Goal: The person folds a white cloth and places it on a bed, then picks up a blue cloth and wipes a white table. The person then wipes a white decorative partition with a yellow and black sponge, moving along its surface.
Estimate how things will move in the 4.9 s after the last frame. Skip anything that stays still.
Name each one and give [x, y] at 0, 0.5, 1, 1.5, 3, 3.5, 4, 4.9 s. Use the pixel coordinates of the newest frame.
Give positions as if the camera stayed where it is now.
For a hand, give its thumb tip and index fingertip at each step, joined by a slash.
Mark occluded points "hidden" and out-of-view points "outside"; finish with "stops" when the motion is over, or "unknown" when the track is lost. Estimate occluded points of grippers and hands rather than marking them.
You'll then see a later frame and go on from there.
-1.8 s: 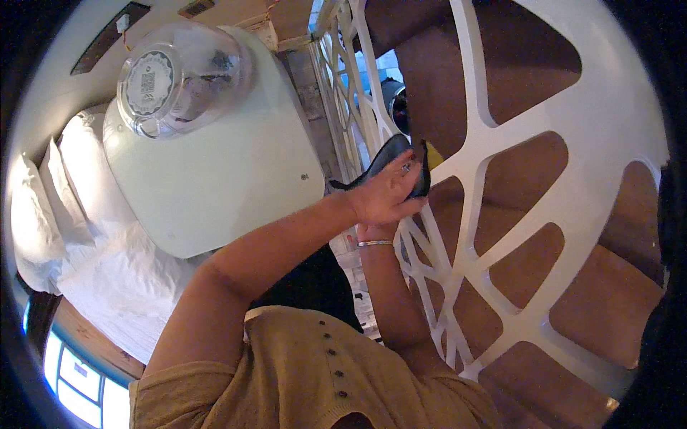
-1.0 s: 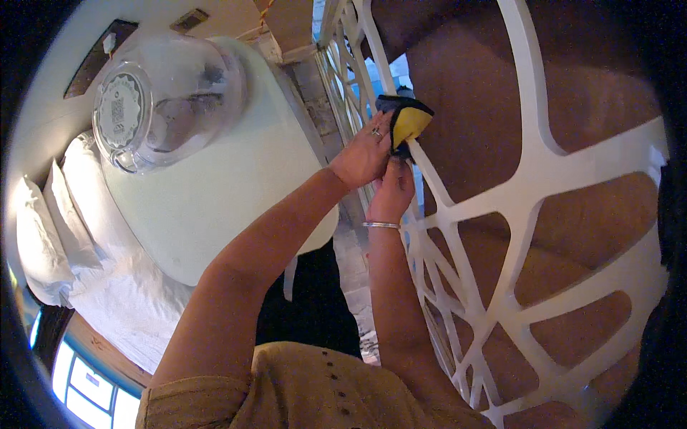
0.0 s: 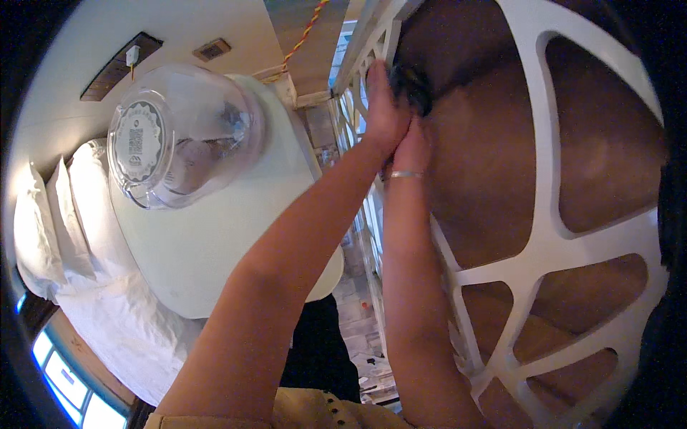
gray and yellow cleaning cloth: [409, 86] outside [385, 70] [382, 70] [381, 83] [378, 81] [377, 120] [383, 145]
left hand: [402, 91]/[381, 63] [402, 20]/[396, 9] [392, 104]/[388, 97] [393, 100]/[390, 86] [381, 83]/[382, 69] [373, 84]/[370, 63] [376, 128]/[374, 120] [376, 180]/[373, 177]
right hand: [407, 107]/[403, 105] [423, 12]/[447, 11] [392, 88]/[398, 75] [389, 84]/[405, 70] [379, 98]/[386, 95] [382, 91]/[377, 85] [381, 144]/[387, 144] [373, 161]/[375, 154]

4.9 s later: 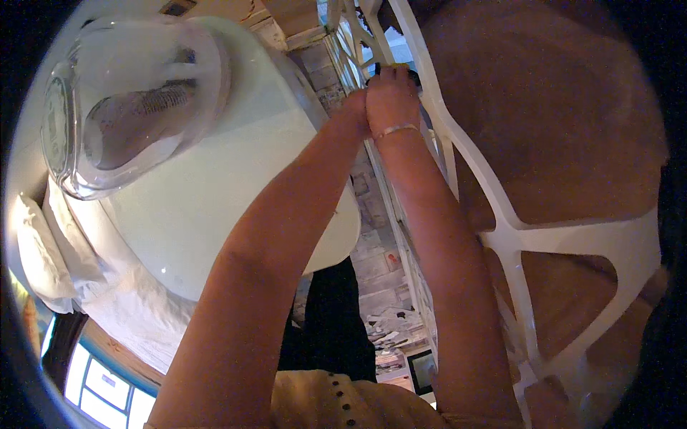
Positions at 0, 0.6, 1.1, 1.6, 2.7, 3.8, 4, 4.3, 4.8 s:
gray and yellow cleaning cloth: [393, 72] [418, 113] [439, 152] [446, 179] [438, 174] [433, 134] [444, 141] [446, 147] [420, 110]
left hand: [390, 114]/[386, 111] [409, 143]/[404, 133] [429, 152]/[430, 145] [430, 177]/[433, 165] [412, 174]/[418, 167] [413, 118]/[413, 114] [426, 130]/[430, 124] [433, 161]/[435, 158] [405, 109]/[399, 107]
right hand: [384, 90]/[385, 81] [403, 141]/[413, 119] [408, 144]/[417, 131] [434, 202]/[448, 184] [417, 202]/[424, 181] [395, 156]/[399, 128] [425, 185]/[431, 152] [430, 191]/[435, 158] [400, 119]/[405, 112]

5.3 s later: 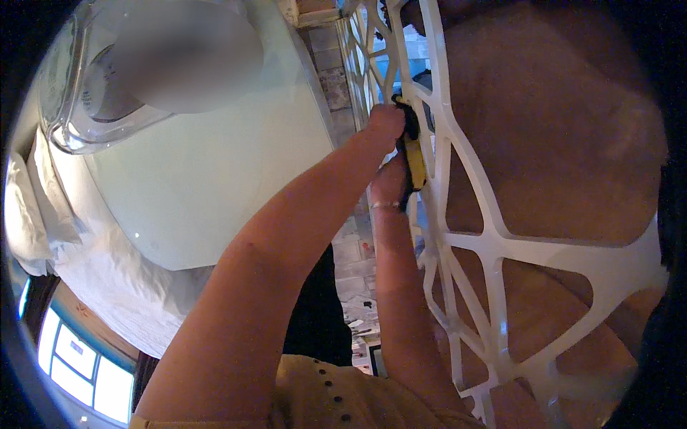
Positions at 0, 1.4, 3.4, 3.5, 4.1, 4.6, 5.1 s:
gray and yellow cleaning cloth: [412, 148] [398, 10] [383, 44] [380, 44] [366, 126] [384, 94] [391, 82]
left hand: [391, 137]/[392, 127] outside [383, 39]/[379, 32] [381, 41]/[378, 34] [396, 86]/[402, 90] [381, 103]/[375, 101] [395, 92]/[388, 83]
right hand: [366, 150]/[387, 138] [321, 26]/[339, 7] [360, 62]/[367, 58] [360, 64]/[367, 60] [365, 130]/[373, 122] [383, 140]/[383, 135] [370, 123]/[378, 120]

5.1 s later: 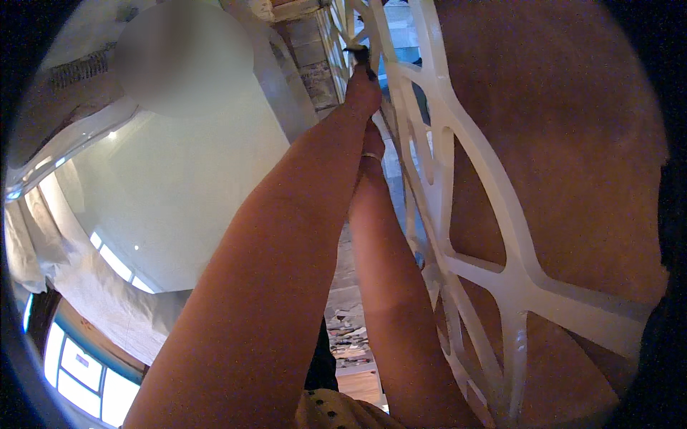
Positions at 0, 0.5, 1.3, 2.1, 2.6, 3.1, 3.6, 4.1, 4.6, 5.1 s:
gray and yellow cleaning cloth: [364, 62] [378, 115] [393, 186] [401, 194] [403, 231] [422, 242] [453, 210] [469, 263] [465, 331] [422, 258]
left hand: [372, 74]/[363, 65] [381, 118]/[393, 118] [404, 207]/[396, 181] [400, 216]/[397, 190] [390, 213]/[410, 217] [418, 243]/[422, 223] [451, 258]/[447, 223] [473, 302]/[478, 277] [459, 350]/[491, 318] [421, 281]/[429, 260]
right hand: [344, 113]/[355, 109] [367, 175]/[367, 163] [374, 234]/[380, 219] [395, 245]/[387, 232] [394, 267]/[390, 254] [391, 267]/[392, 260] [406, 281]/[406, 267] [422, 294]/[414, 282] [429, 339]/[430, 334] [387, 283]/[391, 271]

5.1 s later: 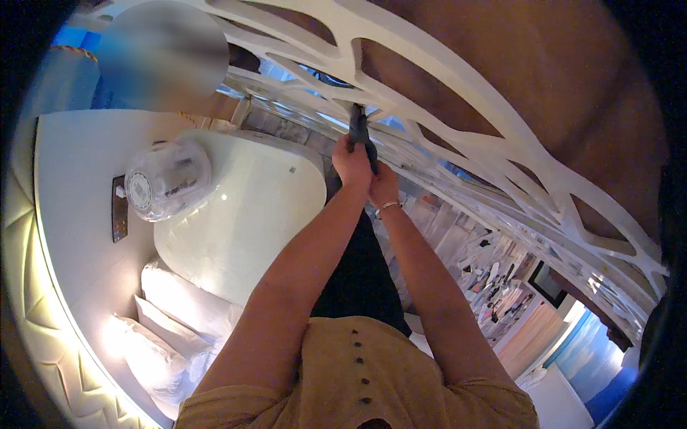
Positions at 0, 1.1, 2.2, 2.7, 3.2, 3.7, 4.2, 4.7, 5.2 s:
gray and yellow cleaning cloth: [361, 134] [396, 119] [455, 172] [436, 159] [406, 155] [429, 156] [386, 141] [393, 146] [406, 147]
left hand: [362, 141]/[358, 130] [403, 133]/[398, 122] [440, 174]/[447, 156] [426, 159]/[440, 139] [398, 168]/[399, 155] [427, 166]/[426, 155] [389, 146]/[372, 135] [401, 151]/[402, 146] [421, 152]/[402, 145]
right hand: [368, 167]/[371, 162] [405, 127]/[409, 113] [453, 178]/[464, 172] [434, 170]/[446, 164] [408, 180]/[415, 172] [437, 158]/[439, 151] [406, 164]/[410, 153] [404, 167]/[403, 153] [427, 174]/[429, 165]

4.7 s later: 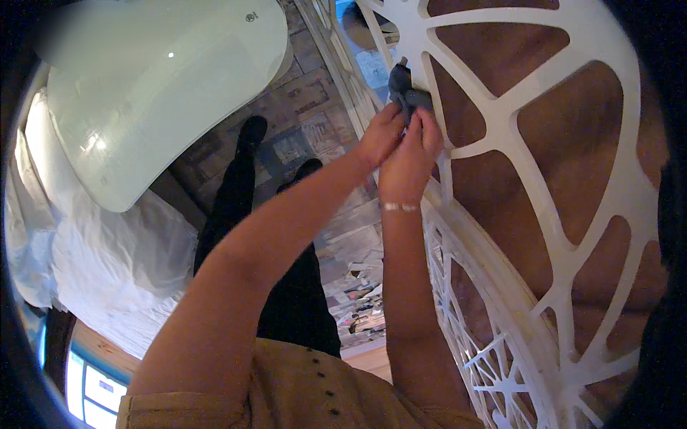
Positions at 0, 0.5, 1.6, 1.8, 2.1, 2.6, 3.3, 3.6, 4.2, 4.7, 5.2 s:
gray and yellow cleaning cloth: [407, 94] [418, 108] [392, 78] [392, 116] [391, 62] [374, 86] [389, 78] [389, 85] [399, 109] [387, 102] [409, 119]
left hand: [408, 108]/[411, 104] [434, 129]/[415, 102] [390, 87]/[391, 60] [381, 118]/[383, 93] [396, 69]/[384, 40] [377, 86]/[368, 74] [393, 60]/[391, 69] [391, 90]/[387, 88] [404, 114]/[399, 114] [387, 100]/[384, 106] [410, 132]/[412, 128]
right hand: [403, 127]/[417, 111] [417, 159]/[424, 150] [378, 112]/[381, 107] [369, 139]/[368, 135] [377, 112]/[376, 108] [363, 132]/[365, 127] [378, 115]/[374, 112] [377, 127]/[380, 123] [387, 146]/[387, 142] [378, 147]/[380, 147] [393, 165]/[387, 155]

